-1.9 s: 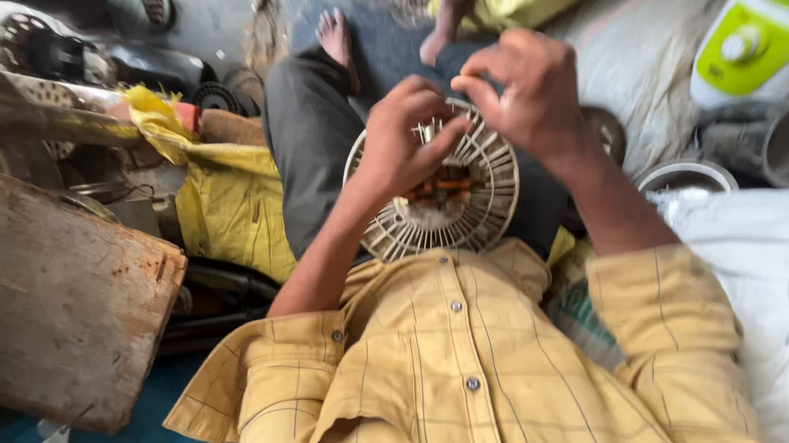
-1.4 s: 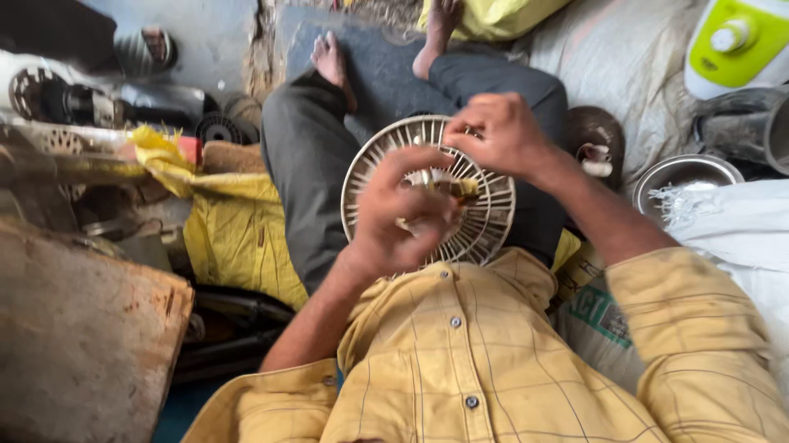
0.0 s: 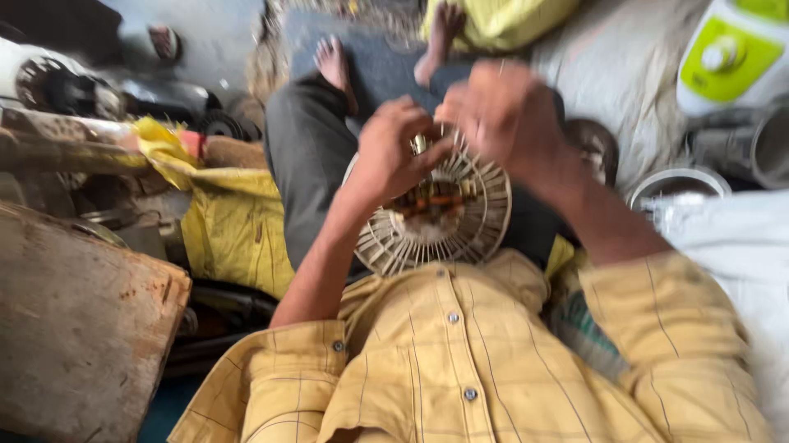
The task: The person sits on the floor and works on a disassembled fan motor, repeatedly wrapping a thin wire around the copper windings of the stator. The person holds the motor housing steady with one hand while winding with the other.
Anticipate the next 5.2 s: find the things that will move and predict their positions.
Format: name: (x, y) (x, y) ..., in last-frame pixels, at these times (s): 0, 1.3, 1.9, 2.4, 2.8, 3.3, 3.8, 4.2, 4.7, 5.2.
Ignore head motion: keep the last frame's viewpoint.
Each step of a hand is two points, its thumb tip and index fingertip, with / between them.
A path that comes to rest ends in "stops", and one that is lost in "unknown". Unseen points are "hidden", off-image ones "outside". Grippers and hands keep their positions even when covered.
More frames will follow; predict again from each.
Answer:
fan motor stator with copper windings: (432, 196) (428, 197) (431, 200) (442, 196) (416, 206) (443, 196) (443, 195) (428, 198) (441, 197) (448, 195)
thin wire: hidden hidden (449, 107) (469, 150) (466, 153) (463, 157) (459, 161) (459, 146) (460, 127) (456, 142)
left hand: (435, 154)/(432, 138) (441, 152)/(433, 141) (444, 141)/(430, 132) (438, 227)/(439, 218) (439, 163)/(435, 149) (431, 183)/(424, 171) (432, 219)/(432, 212) (440, 175)/(444, 160) (427, 168)/(433, 151) (441, 220)/(433, 215)
right hand: (444, 147)/(457, 141) (439, 159)/(453, 157) (457, 113)/(467, 106) (476, 144)/(479, 138) (444, 171)/(458, 176) (443, 127)/(454, 122) (461, 160)/(468, 153) (447, 218)/(461, 225) (470, 141)/(478, 129) (458, 136)/(465, 131)

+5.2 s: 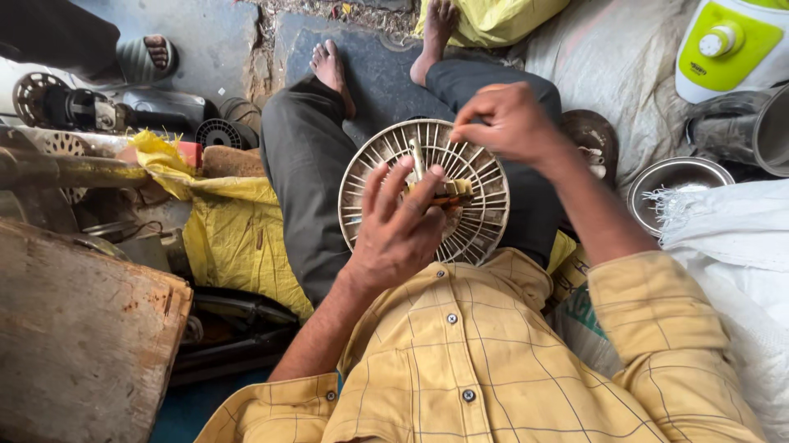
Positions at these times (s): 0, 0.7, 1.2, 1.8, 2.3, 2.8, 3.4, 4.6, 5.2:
fan motor stator with copper windings: (444, 194) (444, 194) (439, 196) (437, 195) (448, 180) (446, 169) (451, 143) (434, 169) (432, 163)
round white fan grille: (424, 197) (424, 197) (424, 197) (424, 197) (424, 197) (424, 197) (424, 197) (424, 197) (419, 175)
thin wire: (450, 141) (475, 171) (443, 123) (434, 129) hidden hidden hidden hidden hidden
left hand: (438, 219)/(430, 215) (437, 231)/(446, 215) (431, 185)/(431, 167) (439, 194)/(431, 187) (439, 208)/(444, 191) (447, 208)/(440, 196) (456, 175)/(451, 170) (414, 170)/(405, 152) (377, 124)/(372, 121)
right hand: (452, 135)/(459, 130) (488, 172)/(489, 160) (450, 131)/(455, 122) (439, 119)/(447, 111) (474, 202)/(471, 189) (456, 135)/(459, 127) (446, 122)/(442, 112) (434, 126)/(438, 118) (435, 124)/(438, 118)

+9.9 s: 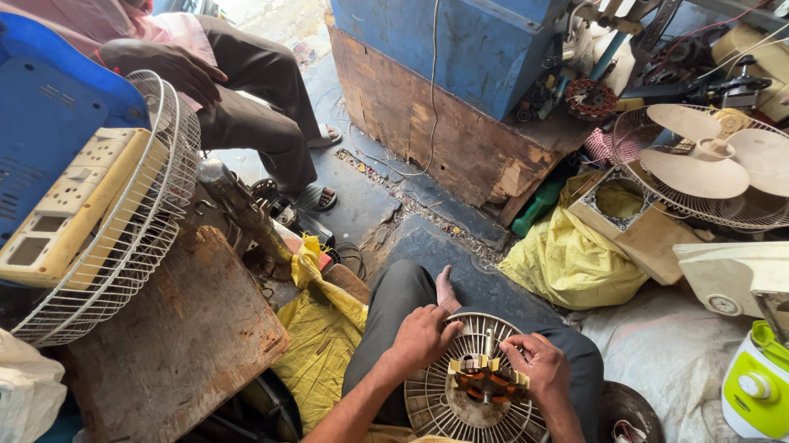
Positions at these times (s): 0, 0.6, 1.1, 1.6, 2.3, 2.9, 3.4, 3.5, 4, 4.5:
left hand: (459, 326)/(445, 318) (461, 326)/(452, 311) (468, 334)/(461, 308) (468, 334)/(461, 309) (466, 336)/(459, 310) (467, 335)/(460, 309) (469, 333)/(462, 307) (469, 333)/(462, 308) (468, 335)/(461, 309) (495, 383)/(508, 354)

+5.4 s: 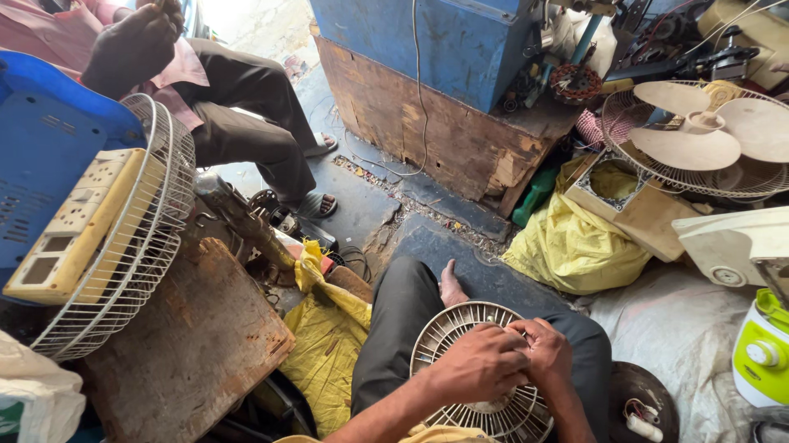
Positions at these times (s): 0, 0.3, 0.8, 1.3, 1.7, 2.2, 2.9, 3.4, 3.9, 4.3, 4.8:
fan motor stator with copper windings: (508, 364) (503, 367) (505, 366) (503, 366) (482, 362) (504, 378) (477, 372) (511, 375) (503, 371) (498, 375) (516, 391)
thin wire: hidden hidden hidden hidden hidden (523, 378) (523, 366) (523, 357) (514, 322) hidden hidden
left hand: (514, 381)/(519, 365) (497, 366)/(496, 355) (494, 365)/(495, 355) (512, 346)/(503, 331) (489, 334)/(496, 331) (489, 403)/(494, 393) (497, 346)/(497, 340) (499, 405)/(501, 392) (504, 336)/(500, 327) (466, 365)/(469, 351) (485, 363)/(489, 355)
right hand: (512, 333)/(513, 325) (508, 331)/(512, 327) (507, 330)/(513, 327) (513, 316)/(517, 313) (493, 363)/(498, 354) (531, 387)/(533, 377) (493, 380)/(504, 375) (525, 352)/(528, 347) (518, 318)/(526, 316) (542, 380)/(540, 355) (540, 402)/(531, 380)

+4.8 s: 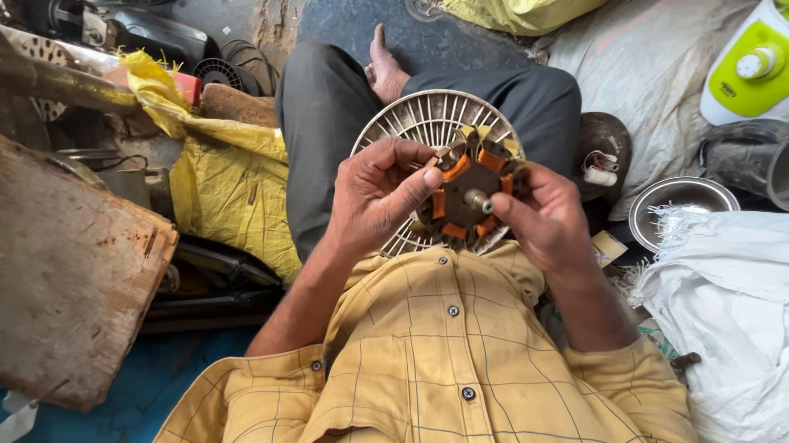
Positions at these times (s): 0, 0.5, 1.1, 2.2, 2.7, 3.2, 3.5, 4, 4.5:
fan motor stator with copper windings: (471, 194) (486, 211) (454, 175) (449, 185) (438, 179) (457, 179) (449, 167) (460, 158) (440, 162)
left hand: (431, 176)/(435, 161) (439, 206)/(441, 185) (412, 188)/(411, 165) (441, 191)/(446, 174) (463, 147)/(460, 139) (468, 148)/(458, 138) (464, 138)/(457, 123) (464, 191)/(483, 163) (480, 256)/(482, 247)
right hand: (499, 198)/(488, 173) (520, 215)/(503, 181) (469, 196)/(480, 162) (482, 183)/(460, 169) (456, 203)/(467, 201) (481, 88)/(488, 88) (519, 116)/(520, 107) (534, 217)/(533, 210) (484, 184)/(468, 184)

